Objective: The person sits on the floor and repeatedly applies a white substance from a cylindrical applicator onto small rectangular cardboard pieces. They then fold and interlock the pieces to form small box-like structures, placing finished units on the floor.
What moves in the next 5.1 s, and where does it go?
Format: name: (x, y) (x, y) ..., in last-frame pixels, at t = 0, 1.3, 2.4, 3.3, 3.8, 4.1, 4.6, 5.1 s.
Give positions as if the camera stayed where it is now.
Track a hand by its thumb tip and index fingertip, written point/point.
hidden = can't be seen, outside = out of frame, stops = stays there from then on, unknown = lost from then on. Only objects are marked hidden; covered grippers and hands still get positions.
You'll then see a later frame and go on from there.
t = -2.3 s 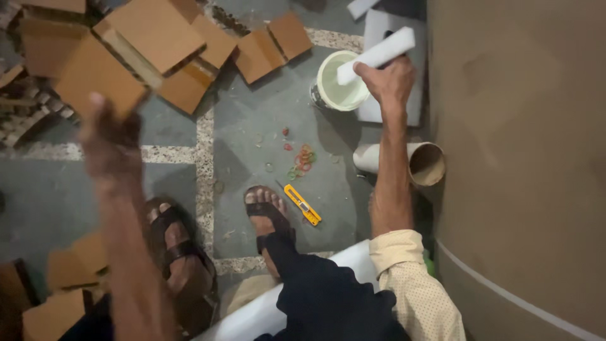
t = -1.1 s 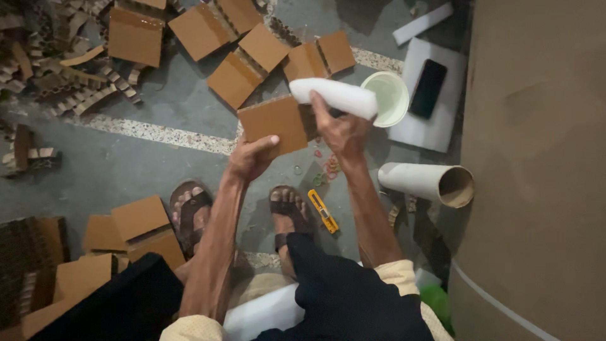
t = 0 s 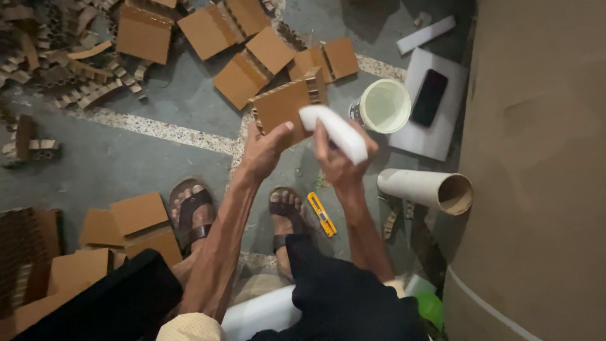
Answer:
white foam strip applicator: (333, 132) (355, 118) (378, 91) (427, 109) (332, 155) (323, 123) (327, 166) (369, 90)
hinged brown honeycomb cardboard piece: (289, 107) (289, 117) (239, 123) stops
hinged brown honeycomb cardboard piece: (145, 228) (145, 228) (163, 236) (250, 101) (272, 114) (276, 147) (268, 120) (284, 132)
left hand: (289, 125)/(294, 112) (285, 130)/(289, 112) (151, 178)/(138, 175) (210, 109)/(206, 98) (263, 135)/(263, 113) (274, 150)/(274, 125) (257, 133)/(256, 110) (273, 116)/(279, 94)
right hand: (317, 118)/(328, 118) (331, 120)/(337, 117) (367, 102)/(375, 90) (405, 114)/(406, 114) (309, 144)/(319, 138) (302, 113)/(312, 105) (308, 162)/(315, 157) (353, 86)/(363, 74)

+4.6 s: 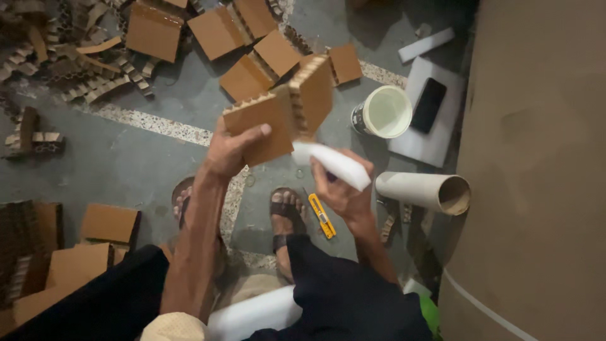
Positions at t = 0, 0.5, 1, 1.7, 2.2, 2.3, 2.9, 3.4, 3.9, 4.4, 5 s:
white foam strip applicator: (333, 163) (374, 92) (398, 110) (354, 174) (352, 168) (352, 168) (348, 160) (354, 127) (344, 169) (353, 170) (358, 172)
hinged brown honeycomb cardboard piece: (281, 114) (298, 125) (293, 86) (293, 122) (300, 114) (301, 116) (297, 118) (293, 125) (226, 86) stops
hinged brown honeycomb cardboard piece: (109, 226) (109, 226) (109, 226) (109, 226) (109, 226) (109, 226) (109, 226) (109, 226) (109, 226) (92, 228) (96, 208)
left hand: (266, 130)/(265, 108) (284, 112)/(288, 93) (302, 133)/(284, 113) (283, 125)/(280, 115) (296, 117)/(292, 109) (299, 119)/(295, 112) (293, 120)/(289, 115) (289, 123)/(285, 116) (196, 98)/(161, 106) (159, 193)/(103, 180) (137, 183)/(108, 178)
right hand: (315, 159)/(322, 154) (360, 88)/(369, 77) (387, 99)/(384, 99) (332, 160)/(339, 149) (326, 156)/(328, 156) (327, 151)/(330, 149) (325, 147)/(331, 150) (328, 125)/(342, 123) (326, 168)/(336, 165) (335, 169)/(340, 168) (342, 170)/(348, 167)

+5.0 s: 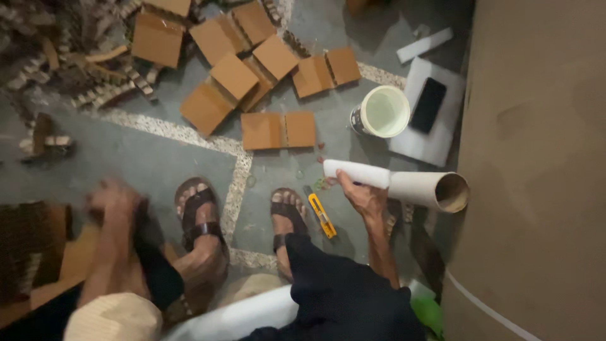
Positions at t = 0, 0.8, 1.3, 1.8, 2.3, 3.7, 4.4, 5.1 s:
white foam strip applicator: (356, 173) (406, 103) (401, 100) (388, 100) (416, 101) (417, 99) (348, 146) (351, 162)
hinged brown honeycomb cardboard piece: (99, 210) (225, 24) (237, 23) (219, 12) (211, 75) (257, 125) (290, 119) (299, 142)
left hand: (141, 187)/(113, 182) (196, 79)/(167, 70) (231, 60)/(214, 13) (224, 40)/outside (180, 89)/(207, 61) (225, 123)/(216, 109) (271, 146)/(274, 130) (287, 156)/(289, 137)
right hand: (339, 171)/(346, 169) (392, 104)/(400, 100) (387, 105)/(394, 98) (375, 111)/(384, 104) (397, 108)/(410, 104) (403, 106)/(403, 111) (328, 143)/(338, 135) (331, 151)/(340, 142)

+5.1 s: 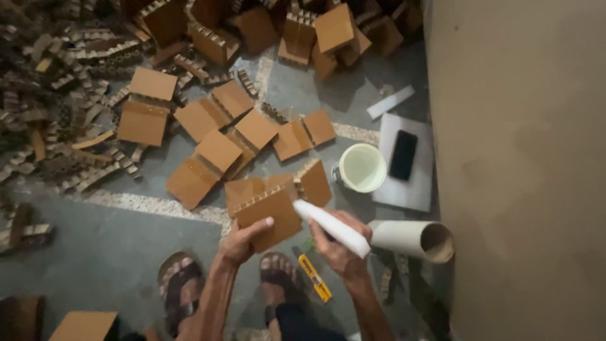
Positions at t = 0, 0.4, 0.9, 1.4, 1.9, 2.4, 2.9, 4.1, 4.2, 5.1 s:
white foam strip applicator: (331, 228) (327, 207) (355, 242) (330, 229) (326, 244) (331, 219) (331, 219) (360, 151) (354, 154) (392, 160)
hinged brown honeycomb cardboard piece: (282, 207) (280, 216) (274, 196) (289, 205) (278, 202) (275, 205) (277, 208) (245, 250) stops
hinged brown honeycomb cardboard piece: outside outside outside outside outside outside outside outside outside (222, 182)
left hand: (270, 222)/(272, 201) (271, 226)/(274, 209) (262, 206)/(261, 187) (288, 214)/(277, 200) (277, 207)/(265, 195) (278, 210)/(269, 194) (280, 210)/(270, 194) (119, 293)/(91, 310) (118, 292)/(88, 308) (137, 187)/(191, 170)
right hand: (311, 218)/(318, 210) (308, 201)/(315, 194) (329, 233)/(339, 227) (313, 212)/(320, 206) (312, 235)/(313, 228) (311, 220)/(317, 215) (311, 219)/(317, 216) (353, 160)/(361, 157) (347, 157)/(357, 153) (380, 167)/(387, 170)

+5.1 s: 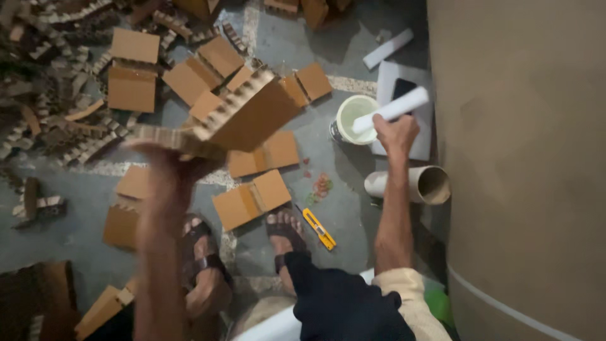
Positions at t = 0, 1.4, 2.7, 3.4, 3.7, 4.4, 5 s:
white foam strip applicator: (390, 110) (339, 165) (329, 140) (353, 136) (337, 166) (329, 182) (336, 145)
hinged brown honeycomb cardboard piece: (216, 125) (266, 149) (249, 174) (249, 158) (234, 157) (258, 146) (274, 152)
left hand: (136, 149)/(187, 131) (263, 108)/(269, 119) (256, 187)/(256, 160) (251, 172)/(255, 149) (232, 169)/(244, 142) (271, 157)/(274, 155) (285, 165)/(286, 164)
right hand: (379, 117)/(385, 121) (330, 153)/(319, 142) (302, 141)/(312, 131) (322, 142)/(331, 131) (311, 168)/(319, 160) (303, 173)/(305, 166) (307, 144)/(318, 140)

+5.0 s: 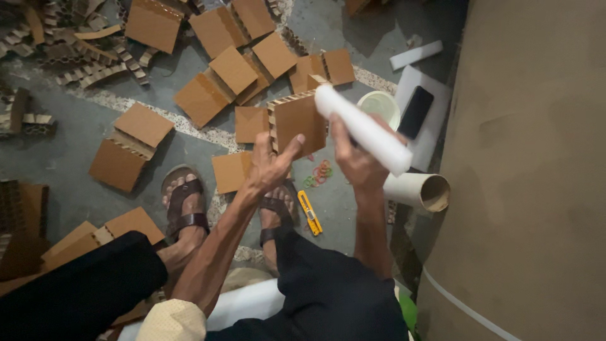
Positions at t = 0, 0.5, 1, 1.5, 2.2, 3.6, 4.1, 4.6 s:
white foam strip applicator: (363, 129) (381, 135) (367, 150) (369, 165) (371, 167) (410, 105) (409, 120) (361, 150)
hinged brown honeycomb cardboard piece: (297, 121) (296, 123) (289, 121) (299, 117) (327, 126) stops
hinged brown honeycomb cardboard piece: (131, 147) (131, 147) (131, 147) (131, 147) (131, 147) (260, 113) (290, 115) (297, 130)
left hand: (301, 139)/(300, 139) (298, 138)/(297, 138) (290, 132)/(291, 130) (294, 119)/(278, 101) (143, 165)/(86, 143) (206, 124)/(230, 106) (268, 134)/(270, 113) (288, 151)/(293, 131)
right hand: (334, 121)/(346, 119) (342, 129)/(352, 126) (334, 145)/(346, 141) (346, 162)/(356, 159) (349, 163)/(357, 159) (394, 111)/(398, 115) (391, 123)/(392, 125) (334, 144)/(342, 136)

